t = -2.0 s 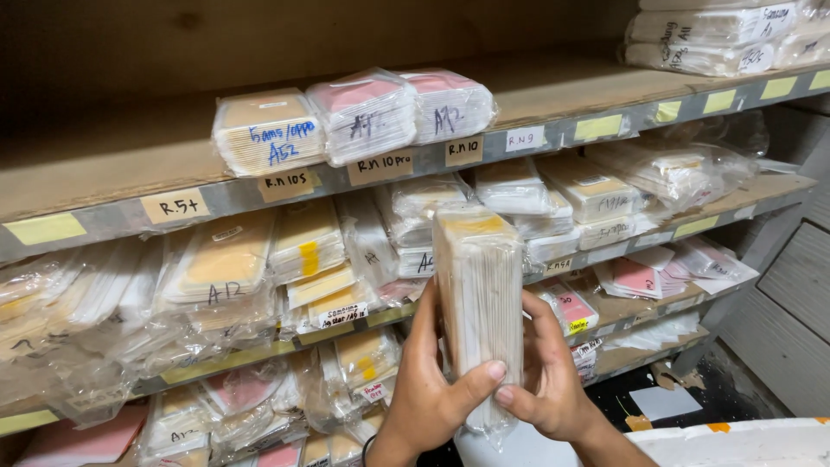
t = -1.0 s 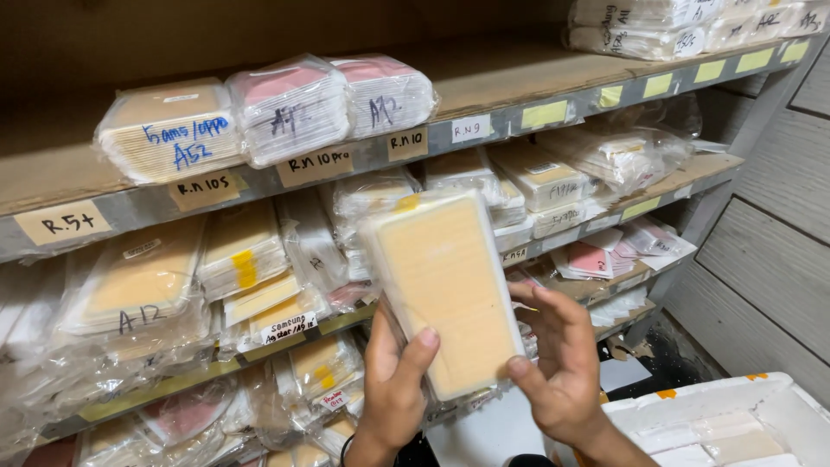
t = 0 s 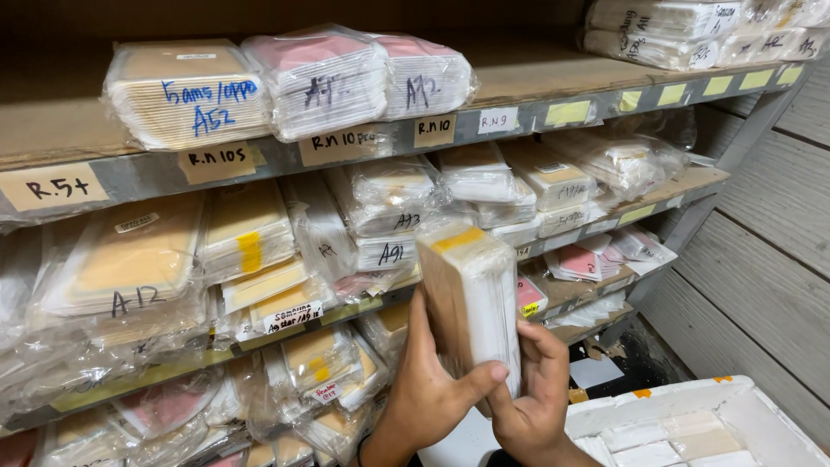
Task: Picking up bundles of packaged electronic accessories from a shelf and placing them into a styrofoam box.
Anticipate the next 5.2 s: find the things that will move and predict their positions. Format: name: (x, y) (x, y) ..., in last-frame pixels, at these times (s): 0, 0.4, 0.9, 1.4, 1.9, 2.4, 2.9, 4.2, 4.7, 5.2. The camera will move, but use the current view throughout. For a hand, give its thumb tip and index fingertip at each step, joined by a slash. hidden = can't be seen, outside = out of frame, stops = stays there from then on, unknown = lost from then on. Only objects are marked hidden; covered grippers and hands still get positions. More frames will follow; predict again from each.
plastic-wrapped bundle of yellow and white packets: (472, 315) (486, 332) (534, 345) (602, 358) (680, 387) (711, 404) (732, 435) (653, 465) (618, 461) (598, 462)
left hand: (501, 367)/(448, 275) (494, 360)/(464, 278) (543, 369)/(513, 294) (613, 378)/(589, 309) (695, 398)/(663, 327) (704, 424)/(672, 364) (715, 440)/(690, 394) (655, 448)/(615, 431) (638, 442)/(595, 442) (620, 455)/(590, 455)
right hand: (491, 376)/(520, 326) (516, 387)/(508, 306) (556, 392)/(552, 316) (619, 408)/(622, 340) (693, 438)/(708, 380) (736, 451)/(745, 391) outside/(753, 429) (654, 456)/(645, 454) (621, 462)/(608, 455) outside

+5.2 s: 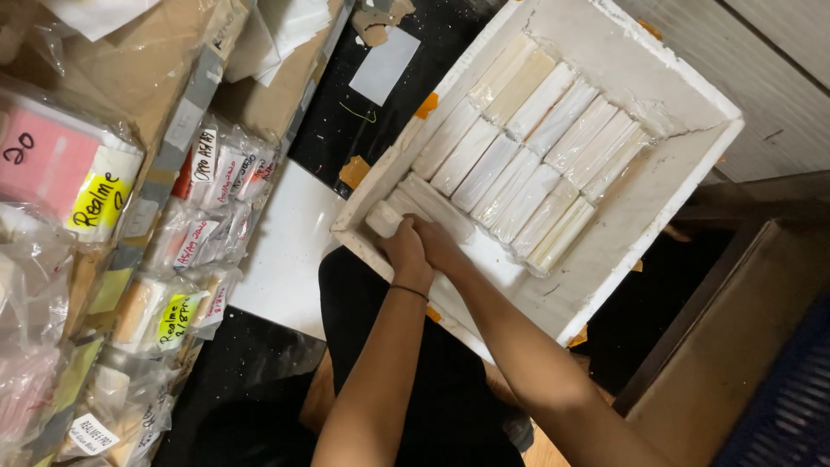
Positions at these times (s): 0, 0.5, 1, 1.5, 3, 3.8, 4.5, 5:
right hand: (402, 245)/(401, 232) (400, 247)/(406, 243) (424, 270)/(432, 264) (421, 272)/(424, 266) unknown

